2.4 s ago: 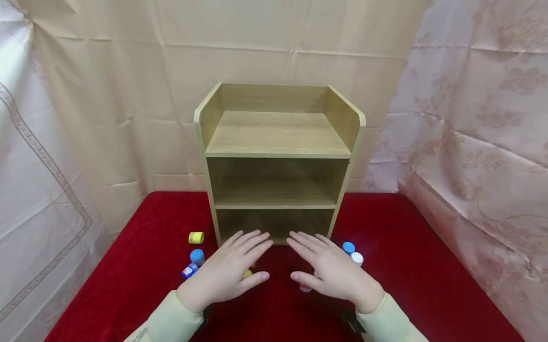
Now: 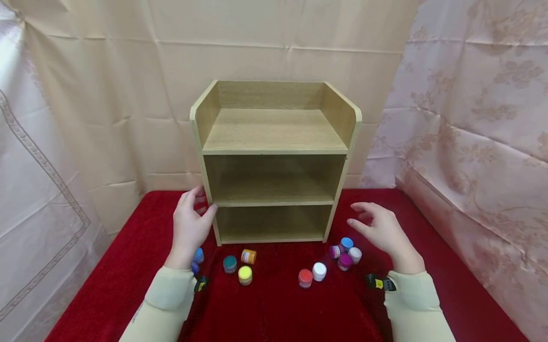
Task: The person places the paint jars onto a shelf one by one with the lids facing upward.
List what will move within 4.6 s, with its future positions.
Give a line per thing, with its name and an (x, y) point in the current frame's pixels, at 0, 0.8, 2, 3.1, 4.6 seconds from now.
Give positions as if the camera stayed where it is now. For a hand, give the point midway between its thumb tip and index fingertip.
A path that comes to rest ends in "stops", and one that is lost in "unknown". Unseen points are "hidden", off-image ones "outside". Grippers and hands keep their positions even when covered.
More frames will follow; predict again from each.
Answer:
light blue paint jar: (347, 244) (347, 244) (346, 243) (357, 225) (364, 240)
right hand: (352, 215) (347, 234) (343, 243) (353, 224) (361, 238)

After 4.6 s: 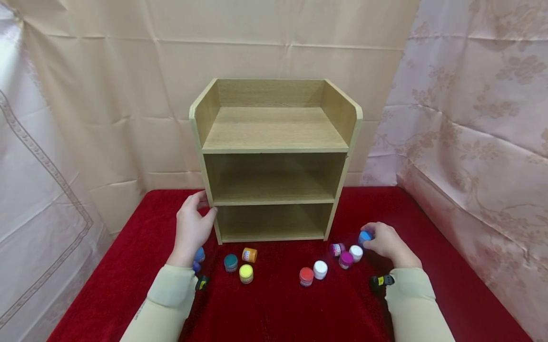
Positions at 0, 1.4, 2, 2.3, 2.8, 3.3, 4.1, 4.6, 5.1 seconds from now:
light blue paint jar: (365, 238) (364, 239) (364, 239) (364, 239) (364, 239) (363, 238) (363, 234) (364, 221) (362, 219)
right hand: (362, 237) (363, 232) (368, 216) (366, 220) (362, 230) (362, 234) (363, 229) (363, 216) (361, 213)

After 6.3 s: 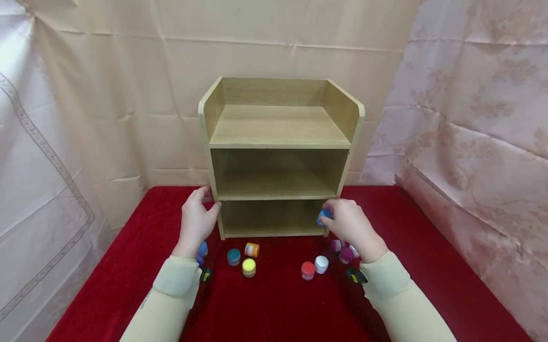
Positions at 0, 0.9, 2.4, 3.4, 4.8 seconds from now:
light blue paint jar: (325, 218) (310, 222) hidden (308, 218) (308, 218)
right hand: (321, 215) (311, 222) (307, 211) (305, 222) (345, 217)

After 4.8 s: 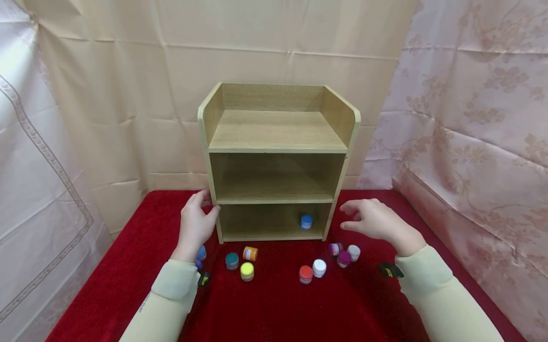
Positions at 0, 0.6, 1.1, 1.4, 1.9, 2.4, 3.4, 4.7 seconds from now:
right hand: (342, 220) (350, 234) (350, 246) (350, 251) (351, 251) (358, 248) stops

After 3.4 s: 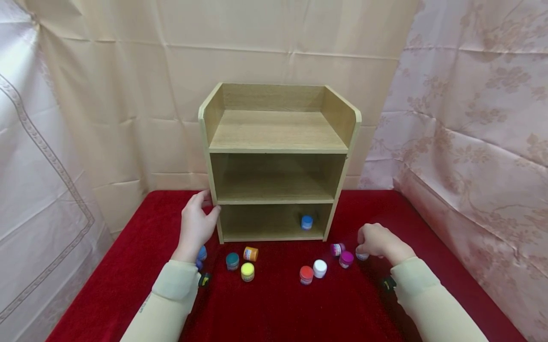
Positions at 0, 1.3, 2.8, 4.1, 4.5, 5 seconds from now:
white paint jar: (362, 254) (362, 252) (351, 239) (304, 233) (292, 230) (282, 226)
right hand: (359, 250) (358, 250) (349, 235) (302, 230) (292, 227) (284, 225)

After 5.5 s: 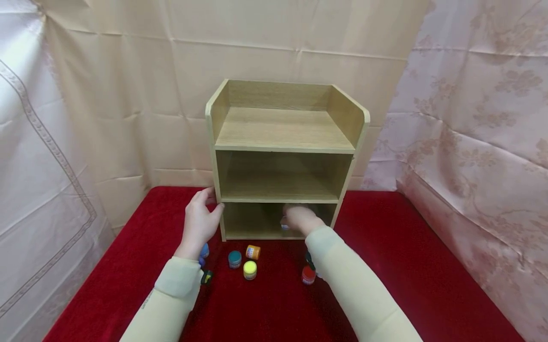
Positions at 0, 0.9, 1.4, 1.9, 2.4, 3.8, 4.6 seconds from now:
right hand: (285, 221) (284, 221) (284, 218) (292, 226) (311, 225) (349, 241) (348, 260)

